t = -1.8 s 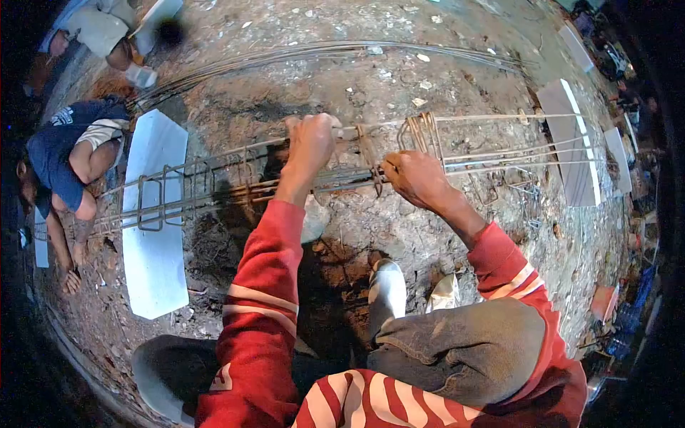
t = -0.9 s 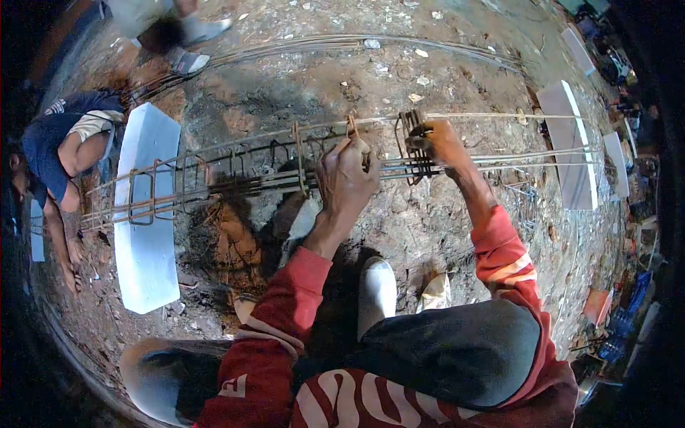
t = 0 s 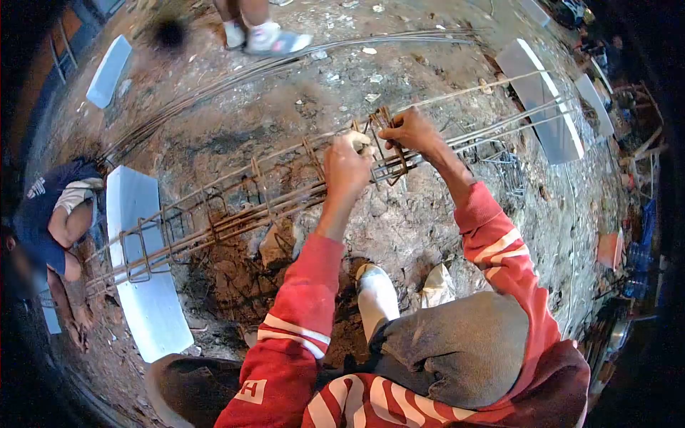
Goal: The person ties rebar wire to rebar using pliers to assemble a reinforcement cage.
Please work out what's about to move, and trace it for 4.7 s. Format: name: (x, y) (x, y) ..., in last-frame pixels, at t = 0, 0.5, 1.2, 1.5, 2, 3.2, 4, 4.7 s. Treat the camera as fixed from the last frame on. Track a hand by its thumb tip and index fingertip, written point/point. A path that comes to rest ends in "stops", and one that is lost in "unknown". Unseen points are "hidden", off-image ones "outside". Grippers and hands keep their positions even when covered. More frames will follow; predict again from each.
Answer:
bunch of rusty rebar stirrups: (387, 144) (394, 140) (397, 134) (440, 148) hidden (404, 130) (438, 125) (430, 129)
rectangular rebar stirrup: (360, 148) (363, 143) (361, 132) hidden hidden (373, 143) stops
left hand: (370, 153)/(361, 141) (374, 145)/(368, 138) (376, 127)/(367, 120) (395, 87)/(392, 87) (298, 95)/(297, 96) (403, 139)/(395, 131) (435, 119)/(429, 122) (413, 155)/(415, 168)
right hand: (381, 134)/(392, 142) (392, 130)/(398, 134) (402, 124)/(409, 126) (441, 146)/(454, 136) (462, 137)/(467, 134) (409, 122)/(413, 109) (439, 113)/(438, 108) (445, 101)/(440, 95)

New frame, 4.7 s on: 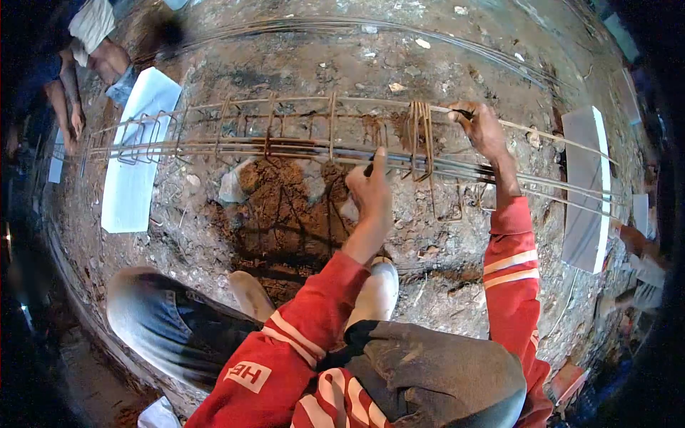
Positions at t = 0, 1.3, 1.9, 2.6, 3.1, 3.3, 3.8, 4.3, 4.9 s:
bunch of rusty rebar stirrups: (421, 139) (420, 139) (413, 137) (438, 142) hidden hidden hidden hidden hidden
rectangular rebar stirrup: (382, 144) hidden (389, 129) (392, 129) (394, 128) (394, 128) hidden hidden hidden
rectangular rebar stirrup: hidden hidden hidden hidden (439, 133) (440, 132) (443, 132) (458, 143) (474, 156)
rectangular rebar stirrup: hidden hidden hidden hidden (467, 142) (466, 141) (455, 145) (458, 148) (497, 154)
left hand: (377, 155)/(382, 172) (343, 136)/(334, 136) (321, 140)/(317, 132) (417, 131)/(413, 124) (441, 134)/(436, 132) (445, 138)/(434, 128) (448, 134)/(428, 136) (434, 172)/(451, 98) (465, 183)/(480, 108)
right hand: (452, 115)/(453, 108) (415, 133)/(427, 126) (394, 132)/(411, 126) (437, 133)/(447, 133) (469, 131)/(470, 136) (469, 132)/(473, 134) (456, 136)/(468, 135) (448, 141)/(443, 149) (487, 149)/(481, 150)

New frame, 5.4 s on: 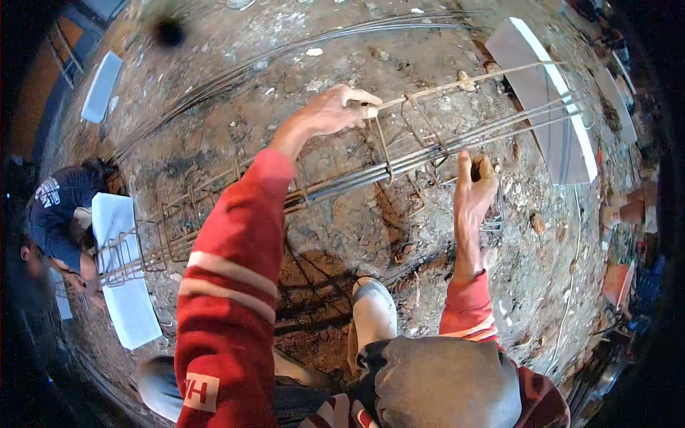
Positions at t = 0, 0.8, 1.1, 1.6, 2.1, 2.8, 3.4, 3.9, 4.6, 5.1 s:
rectangular rebar stirrup: (427, 126) (428, 130) (432, 134) (432, 135) (435, 139) (432, 135) hidden hidden hidden hidden
left hand: (375, 114)/(378, 101) (372, 115)/(369, 115) (373, 122)/(365, 121) (372, 120)/(363, 120) (392, 115)/(387, 112) (375, 94)/(373, 88) (275, 183)/(271, 180) (287, 212)/(307, 229) (297, 217)/(309, 223) outside/(212, 414)
right hand: (465, 152)/(464, 165) (477, 147)/(469, 151) (466, 150)/(464, 156) (453, 162)/(451, 161) (464, 161)/(469, 165) (466, 164)/(469, 169) (386, 166)/(390, 162) (327, 140)/(320, 134) (307, 131)/(296, 118) (405, 394)/(399, 362)

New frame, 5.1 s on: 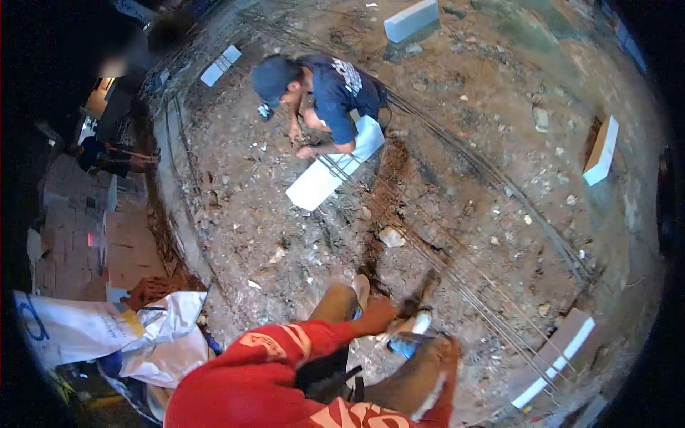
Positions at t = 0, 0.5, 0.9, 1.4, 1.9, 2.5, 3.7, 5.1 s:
left hand: (390, 322)/(392, 314) (313, 320)/(317, 317) (352, 261)/(352, 260) (447, 354)/(447, 349) (527, 421)/(525, 419) unknown
right hand: (431, 354)/(437, 346) outside outside outside outside outside (565, 419)/(567, 422) unknown

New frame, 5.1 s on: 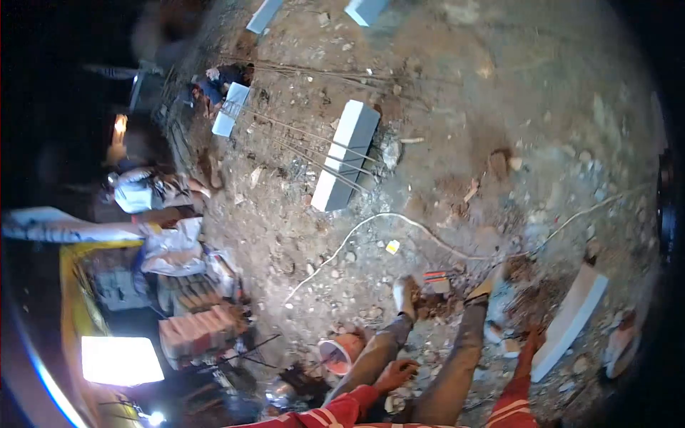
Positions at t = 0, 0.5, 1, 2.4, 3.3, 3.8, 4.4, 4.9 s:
handful of bent steel stirrups: (530, 334) (487, 345) (200, 371) (251, 380) (291, 378) (290, 380) (281, 375) (273, 367)
left hand: (415, 366)/(417, 366) (337, 360)/(355, 356) (193, 364)/(201, 353) (244, 366)/(254, 360) (285, 387)/(299, 385) (279, 379)/(304, 379) (273, 376)/(292, 374) (272, 372)/(294, 368)
right hand: (539, 324)/(541, 328) (483, 340)/(486, 344) (213, 414)/(212, 397) (261, 415)/(274, 422) (326, 410)/(329, 401) (307, 409)/(309, 400) (300, 406)/(304, 396) (282, 406)/(297, 398)

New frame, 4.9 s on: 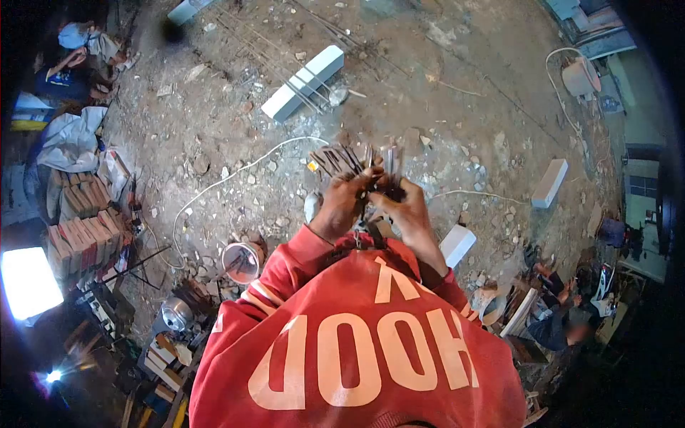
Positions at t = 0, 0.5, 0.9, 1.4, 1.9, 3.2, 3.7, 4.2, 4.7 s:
handful of bent steel stirrups: (362, 169) (376, 178) (368, 191) (270, 127) (270, 76) (238, 55) (264, 66) (275, 52) (276, 56)
left hand: (364, 171)/(377, 169) (362, 178)/(368, 173) (367, 184)/(372, 186) (258, 118)/(268, 117) (266, 79)/(269, 82) (242, 44)/(243, 49) (263, 50)/(262, 57) (274, 46)/(269, 55) (274, 54)/(271, 60)
right hand: (375, 197)/(380, 192) (405, 192)/(396, 192) (375, 192)/(368, 190) (287, 132)/(284, 126) (264, 83)/(266, 79) (236, 68)/(237, 71) (260, 88)/(259, 95) (271, 59)/(270, 66) (260, 65)/(261, 71)

